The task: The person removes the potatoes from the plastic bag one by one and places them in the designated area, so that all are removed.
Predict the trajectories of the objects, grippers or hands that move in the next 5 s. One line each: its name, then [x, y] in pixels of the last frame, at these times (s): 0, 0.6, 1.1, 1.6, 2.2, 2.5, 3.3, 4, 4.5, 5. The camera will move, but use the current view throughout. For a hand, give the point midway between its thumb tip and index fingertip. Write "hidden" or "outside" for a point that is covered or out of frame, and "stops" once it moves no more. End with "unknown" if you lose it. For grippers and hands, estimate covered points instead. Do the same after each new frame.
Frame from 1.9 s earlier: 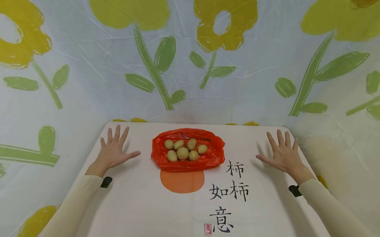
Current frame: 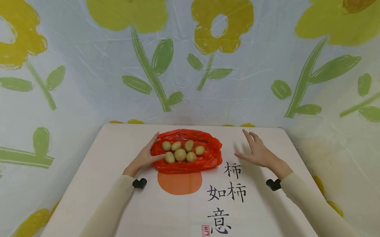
right hand: [241, 142] [232, 137] [214, 132] [197, 129] [180, 130] [175, 134] [166, 142] stops

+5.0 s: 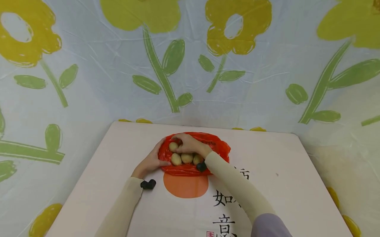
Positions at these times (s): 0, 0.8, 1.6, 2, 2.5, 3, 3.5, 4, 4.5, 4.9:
small round yellow potato: [173, 147] [173, 147] [178, 142] [185, 138] [193, 137] [209, 138] [224, 140] [234, 142] [239, 146] [240, 149]
right hand: [173, 146] [173, 147] [177, 144] [184, 139] [194, 137] [209, 138] [224, 140] [234, 142] [239, 146] [241, 149]

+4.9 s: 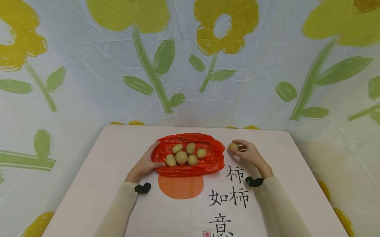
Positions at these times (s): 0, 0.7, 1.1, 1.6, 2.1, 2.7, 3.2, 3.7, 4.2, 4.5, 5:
right hand: [234, 147] [233, 147] [233, 148] [234, 148] [234, 144] [231, 135] [217, 128] [201, 126] [187, 129] [181, 134] [175, 142]

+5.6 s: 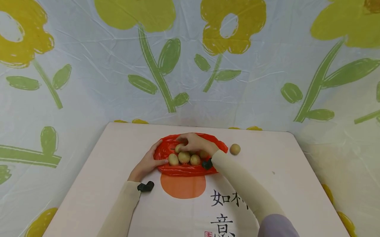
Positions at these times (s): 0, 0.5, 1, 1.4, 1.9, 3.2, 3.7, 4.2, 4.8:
small oblong yellow potato: [179, 148] [180, 148] [179, 149] [179, 147] [182, 145] [197, 140] [210, 137] [223, 136] [237, 139]
right hand: [178, 146] [178, 148] [178, 149] [178, 148] [180, 145] [195, 141] [208, 138] [222, 136] [236, 139]

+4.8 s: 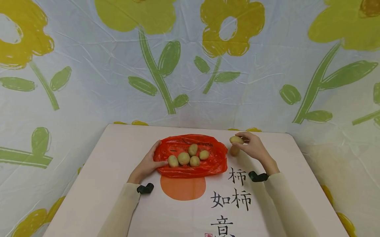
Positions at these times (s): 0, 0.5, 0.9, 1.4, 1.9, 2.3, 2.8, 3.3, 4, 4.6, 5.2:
small oblong yellow potato: [236, 140] [244, 144] [247, 148] [247, 150] [244, 153] stops
right hand: [236, 140] [243, 143] [247, 147] [248, 148] [249, 146] [246, 149] [245, 147] [246, 152] stops

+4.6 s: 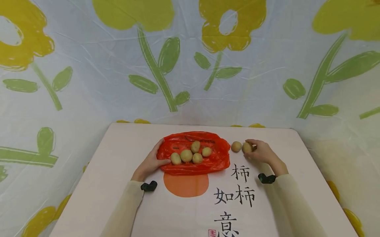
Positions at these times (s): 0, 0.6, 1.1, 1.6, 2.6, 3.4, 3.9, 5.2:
right hand: [246, 149] [246, 148] [249, 149] [245, 142] [205, 130] [191, 139] [193, 142] [193, 146]

